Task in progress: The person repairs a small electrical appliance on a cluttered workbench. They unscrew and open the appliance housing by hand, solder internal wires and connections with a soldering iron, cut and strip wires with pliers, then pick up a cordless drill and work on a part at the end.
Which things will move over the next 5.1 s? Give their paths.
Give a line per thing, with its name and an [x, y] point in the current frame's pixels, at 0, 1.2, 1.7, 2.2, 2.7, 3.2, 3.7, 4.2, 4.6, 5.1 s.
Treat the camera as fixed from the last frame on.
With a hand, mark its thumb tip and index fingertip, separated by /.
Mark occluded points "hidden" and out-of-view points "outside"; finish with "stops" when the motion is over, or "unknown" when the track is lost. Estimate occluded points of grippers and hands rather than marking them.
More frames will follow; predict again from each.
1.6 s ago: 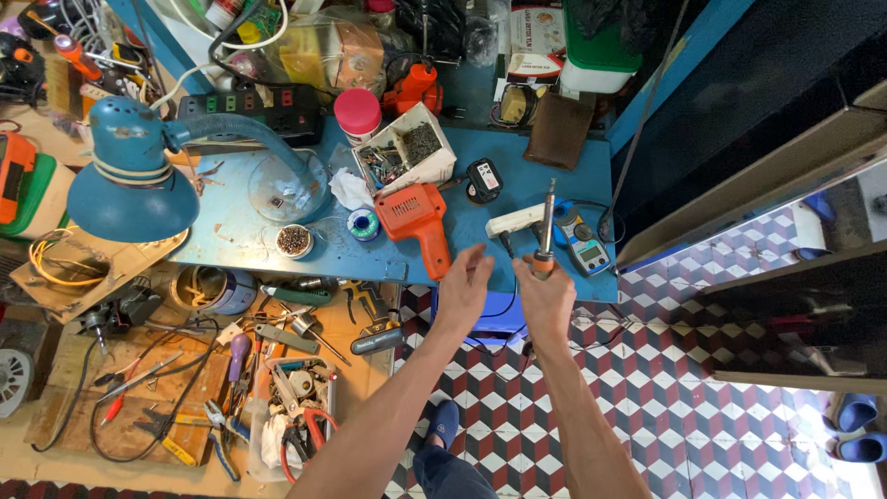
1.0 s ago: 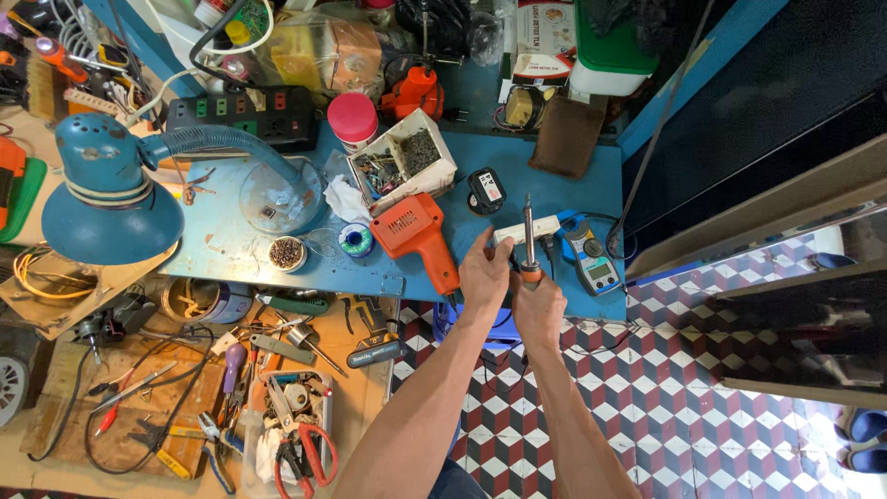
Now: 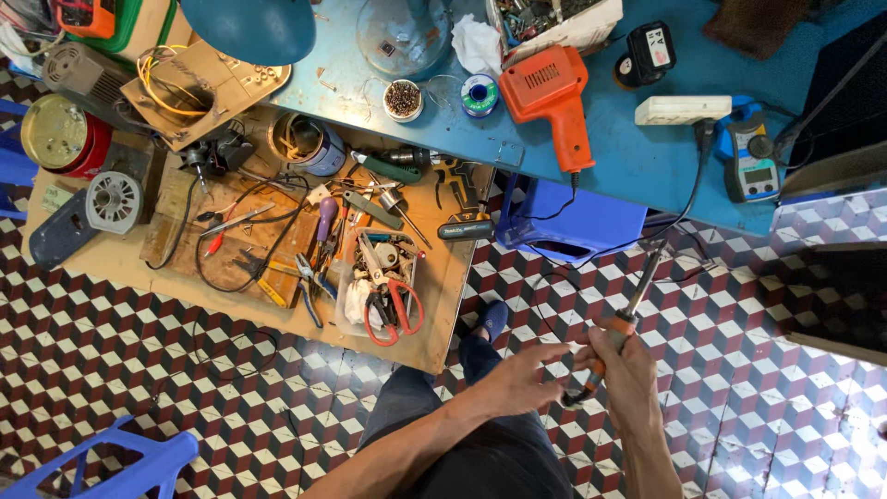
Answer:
orange-handled soldering iron: [619, 327] [467, 296] [491, 298] [474, 311] hidden hidden hidden hidden hidden hidden
yellow and black cordless drill: [456, 183] [456, 183] [456, 183] [456, 183] [456, 183] [456, 183] [479, 189] [513, 233] [441, 384] [306, 415]
left hand: [550, 389]/[561, 352] [472, 309]/[472, 305] [470, 308]/[449, 302] [475, 391]/[483, 403] [335, 339]/[389, 334] [265, 313]/[281, 289] [242, 334]/[257, 328] [299, 308]/[322, 304] [385, 289]/[414, 291] [346, 294]/[354, 316]
right hand: [596, 328]/[595, 329] [543, 472]/[540, 472] [544, 376]/[544, 361] [507, 386]/[510, 390] [380, 346]/[390, 321] [436, 288]/[468, 272] [458, 189]/[486, 177] [491, 246]/[502, 242] [428, 380]/[456, 382] [296, 404]/[333, 390]

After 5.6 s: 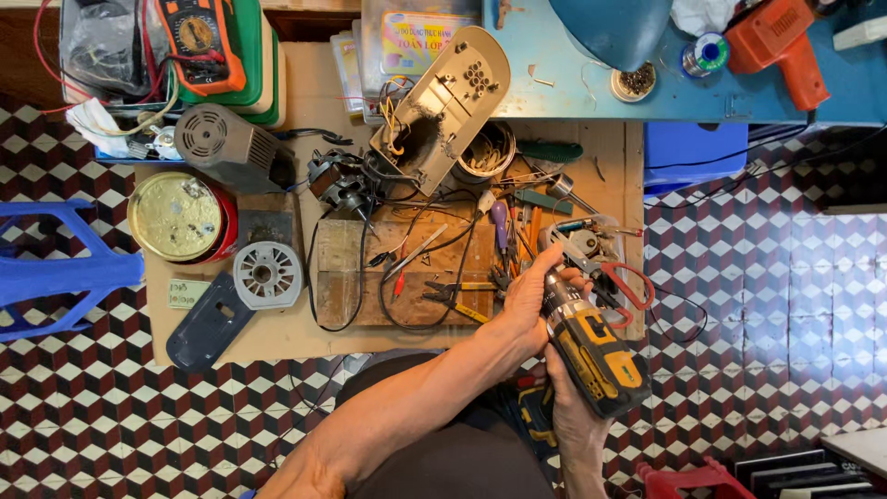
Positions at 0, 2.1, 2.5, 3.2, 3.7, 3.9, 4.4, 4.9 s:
yellow and black cordless drill: [582, 366] [547, 339] [608, 431] [618, 459] [609, 468] [589, 461] [590, 389] [561, 308]
red-handled scissors: [604, 274] [604, 274] [604, 274] [592, 315] [638, 197] [622, 197] [566, 174] [582, 149]
green utility knife: [543, 201] [543, 201] [543, 201] [543, 201] [543, 201] [543, 201] [543, 201] [517, 212]
left hand: [554, 247]/[562, 262] [420, 251]/[419, 252] [472, 272]/[459, 258] [548, 323]/[578, 303] [598, 232]/[591, 192] [589, 217]/[582, 181] [561, 150]/[540, 146] [499, 226]/[507, 214]
right hand: [551, 350]/[561, 339] [540, 364]/[551, 348] [573, 421]/[584, 403] [584, 448]/[609, 431] [573, 453]/[582, 440] [556, 455]/[571, 438] [553, 394]/[546, 377] [539, 321]/[527, 318]

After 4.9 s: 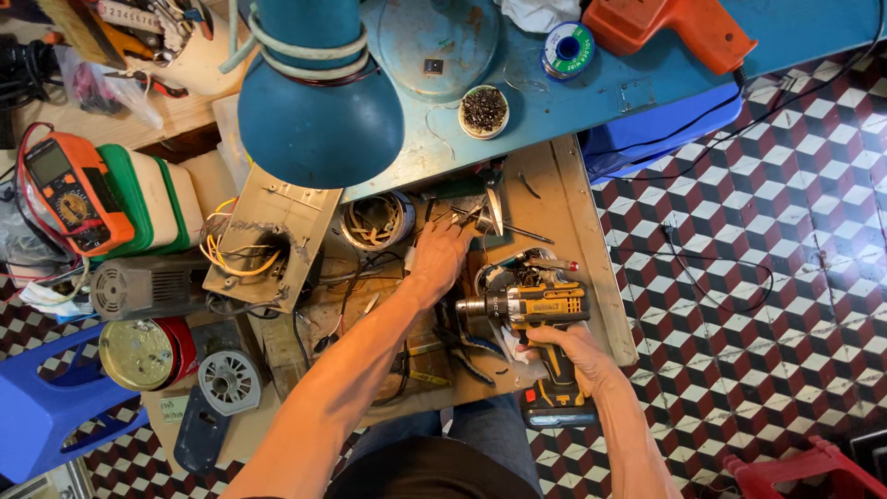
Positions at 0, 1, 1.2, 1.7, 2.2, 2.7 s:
yellow and black cordless drill: [547, 322] [530, 295] stops
green utility knife: [443, 256] [403, 284] [412, 304] [430, 235] [404, 245] [442, 270]
left hand: [465, 245]/[471, 229] [416, 293]/[421, 287] [425, 302]/[428, 288] [429, 248]/[437, 243] [416, 249]/[428, 220] [440, 247]/[441, 242]
right hand: [534, 336]/[525, 333] [437, 308]/[443, 289] [427, 283]/[429, 281] [445, 210]/[445, 213] [512, 109]/[509, 108] [454, 295]/[463, 269]

